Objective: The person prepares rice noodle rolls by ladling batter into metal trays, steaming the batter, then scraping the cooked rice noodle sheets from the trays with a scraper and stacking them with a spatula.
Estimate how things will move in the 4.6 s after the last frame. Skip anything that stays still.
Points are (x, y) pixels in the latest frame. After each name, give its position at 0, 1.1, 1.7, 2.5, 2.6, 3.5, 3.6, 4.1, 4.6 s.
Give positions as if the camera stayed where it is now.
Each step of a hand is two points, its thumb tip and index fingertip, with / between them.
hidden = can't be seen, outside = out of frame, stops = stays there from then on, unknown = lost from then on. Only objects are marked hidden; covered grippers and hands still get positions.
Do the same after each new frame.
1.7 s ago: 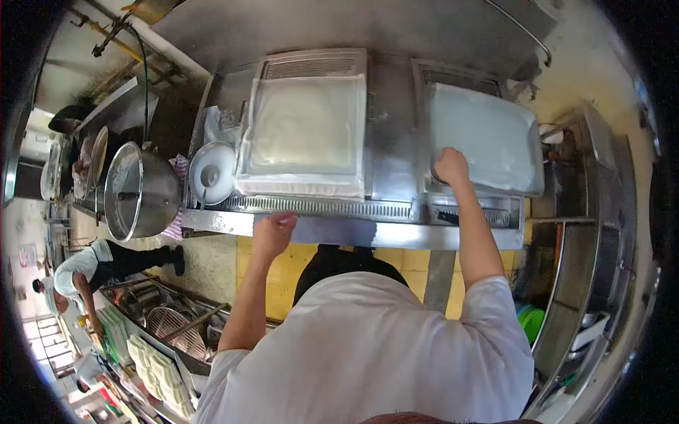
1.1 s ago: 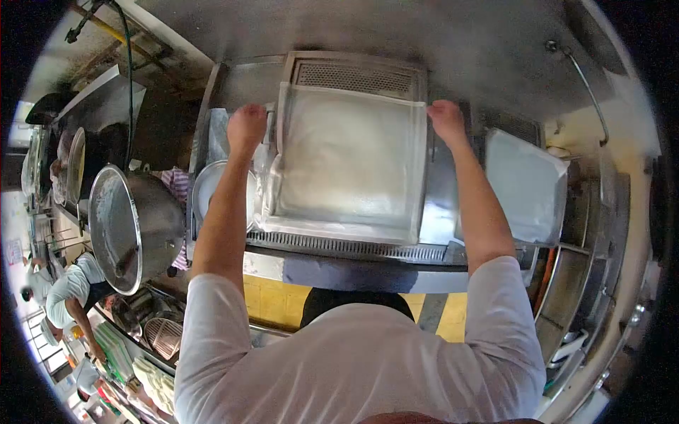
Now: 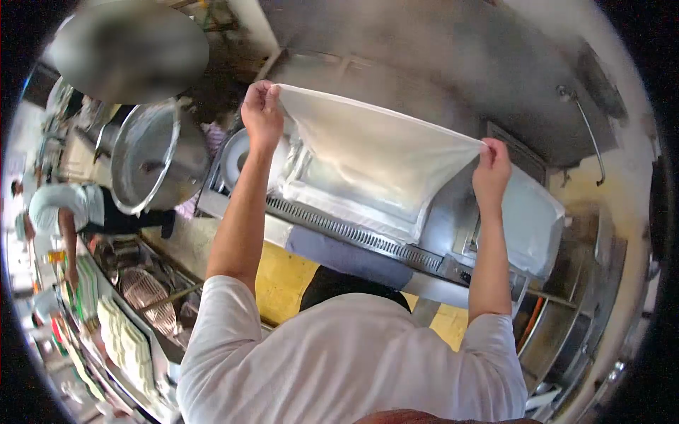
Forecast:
white steaming cloth: (366, 159) outside outside outside outside outside outside outside outside
rice noodle sheet: (369, 151) outside outside (263, 423) stops
left hand: (275, 85)/(274, 88) outside outside outside outside outside outside outside outside
right hand: (484, 146)/(485, 141) outside outside (223, 395)/(223, 395) (222, 403)/(222, 403) outside outside outside (219, 422)/(221, 423)

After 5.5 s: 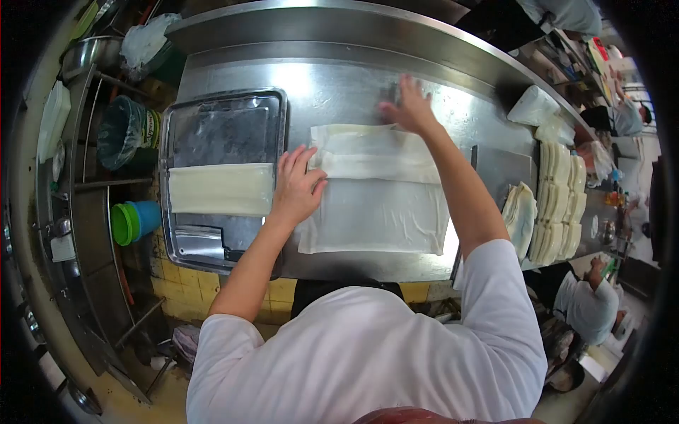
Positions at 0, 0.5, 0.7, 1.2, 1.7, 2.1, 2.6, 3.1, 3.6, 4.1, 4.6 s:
white steaming cloth: (373, 185) (367, 188) (366, 187) (386, 185) (387, 189) (391, 194) (385, 191) (387, 197) (388, 238) (392, 248) (392, 248)
left hand: (323, 184)/(322, 178) (320, 181)/(318, 178) (322, 179)/(321, 169) (348, 179)/(350, 159) (332, 167)/(332, 163) (335, 174)/(331, 172) (332, 201)/(332, 199) (341, 180)/(338, 179) (318, 284)/(318, 280) (389, 311)/(393, 304) (363, 359)/(368, 357)
right hand: (382, 106)/(403, 75) (335, 120)/(351, 76) (345, 88)/(372, 65) (434, 151)/(449, 140) (440, 150)/(457, 135) (453, 185)/(451, 171) (431, 167)/(444, 150) (433, 197)/(435, 179) (429, 281)/(427, 273) (443, 318)/(453, 305) (360, 385)/(371, 383)

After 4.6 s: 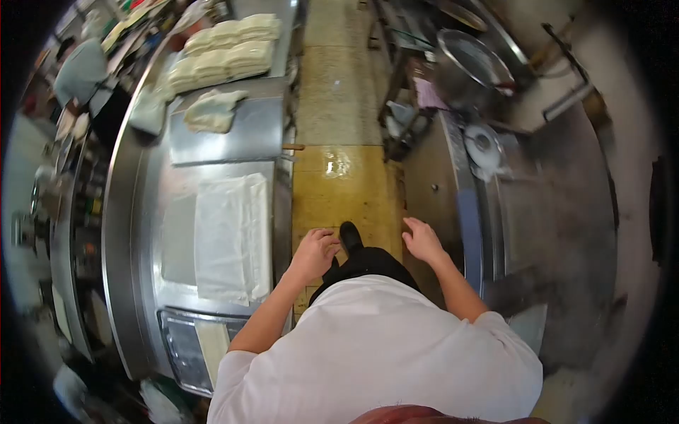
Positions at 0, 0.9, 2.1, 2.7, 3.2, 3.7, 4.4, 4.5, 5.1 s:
wet white steaming cloth: hidden (527, 352) (525, 353) (518, 350) (521, 353) (518, 365) (556, 379) (561, 381) (571, 369)
left hand: (336, 249)/(336, 242) (486, 340)/(488, 338) (509, 334)/(513, 331) (536, 329)/(536, 325) (531, 335)/(534, 332) (526, 344)/(526, 342) (585, 328)/(582, 325) (594, 330)/(593, 328) (607, 312)/(607, 310)
right hand: (407, 235)/(407, 220) (511, 363)/(515, 360) (502, 379)/(504, 378) (527, 363)/(527, 361) (525, 371)/(524, 369) (514, 391)/(514, 389) (555, 413)/(555, 410) (562, 416)/(563, 414) (574, 414)/(575, 411)

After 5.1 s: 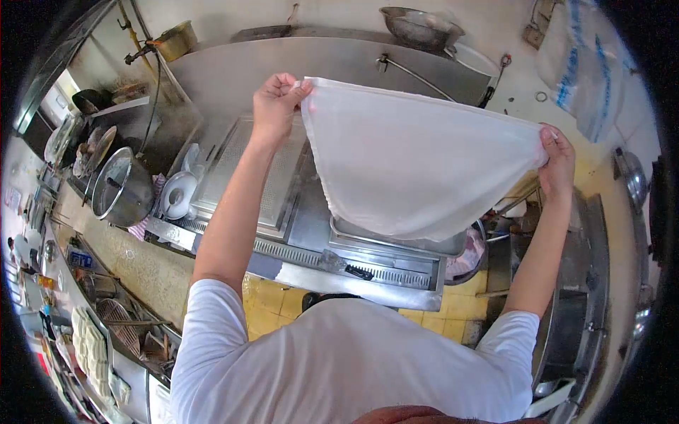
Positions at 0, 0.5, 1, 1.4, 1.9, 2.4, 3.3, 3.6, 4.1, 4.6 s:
wet white steaming cloth: (414, 159) (439, 209) (446, 221) (449, 211) (441, 186) (376, 126) (184, 155) (174, 169) (234, 220) (256, 198)
left hand: (308, 82)/(301, 86) (369, 175)/(365, 179) (383, 200)/(377, 207) (370, 213)/(371, 204) (350, 165)/(345, 160) (187, 80)/(187, 69) (82, 136)/(88, 130) (87, 140)/(92, 136) (193, 181)/(193, 180) (210, 151)/(210, 150)
right hand: (544, 129)/(538, 124) (516, 165)/(511, 162) (509, 186)/(504, 186) (526, 172)/(521, 171) (554, 138)/(547, 135) (568, 82)/(559, 69) (164, 93)/(188, 82) (152, 136)/(170, 127) (283, 197)/(289, 198) (307, 164)/(313, 165)

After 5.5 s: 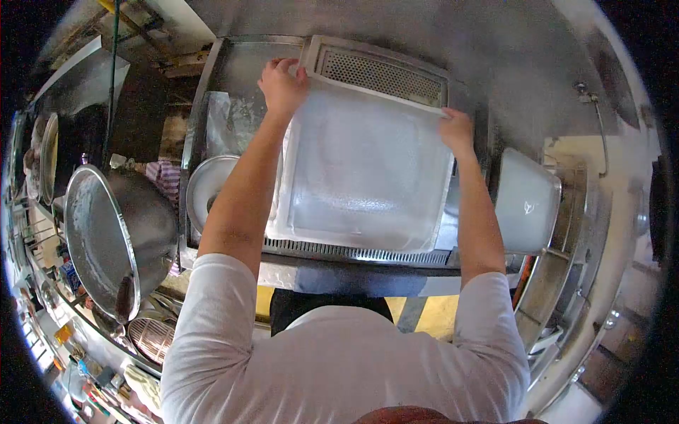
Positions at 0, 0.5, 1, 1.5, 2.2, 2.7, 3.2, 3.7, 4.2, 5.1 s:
left hand: (299, 70)/(295, 62) (295, 89)/(308, 70) (288, 90)/(310, 70) (297, 185)/(304, 174) (296, 233)/(299, 218) (304, 259)/(306, 246) (280, 297)/(276, 285) (237, 317)/(232, 308) (247, 339)/(241, 331) (291, 339)/(286, 329)
right hand: (444, 117)/(445, 108) (343, 103)/(344, 89) (300, 145)/(296, 140) (313, 211)/(308, 203) (494, 232)/(497, 227) (457, 122)/(469, 114) (450, 163)/(458, 137) (411, 224)/(421, 208) (317, 214)/(316, 215) (493, 228)/(500, 225)

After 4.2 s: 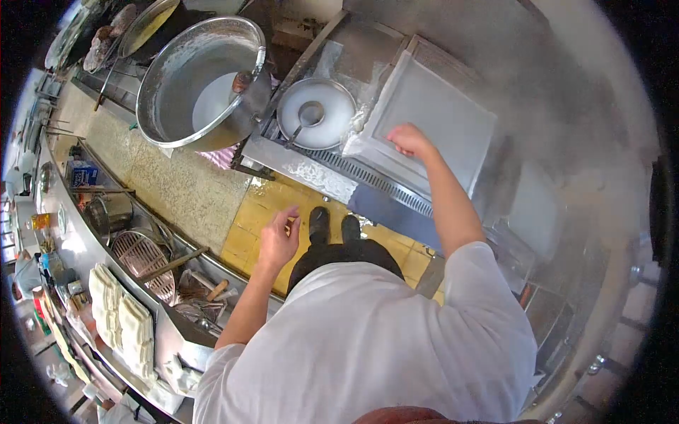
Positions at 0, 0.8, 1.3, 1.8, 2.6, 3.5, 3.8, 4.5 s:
wooden-handled metal ladle: (241, 83) (241, 83) (241, 83) (185, 93) (203, 106) (210, 118) (203, 113) (212, 100)
left hand: (298, 219)/(297, 208) (353, 220)/(354, 206) (238, 192)/(235, 173) (166, 151)/(165, 142) stops
right hand: (393, 139)/(391, 142) (512, 213)/(517, 214) (356, 120)/(362, 70) (173, 76)/(184, 64) (215, 125)/(210, 114) (190, 128)/(191, 111) (199, 131)/(201, 118) (217, 100)/(216, 92)

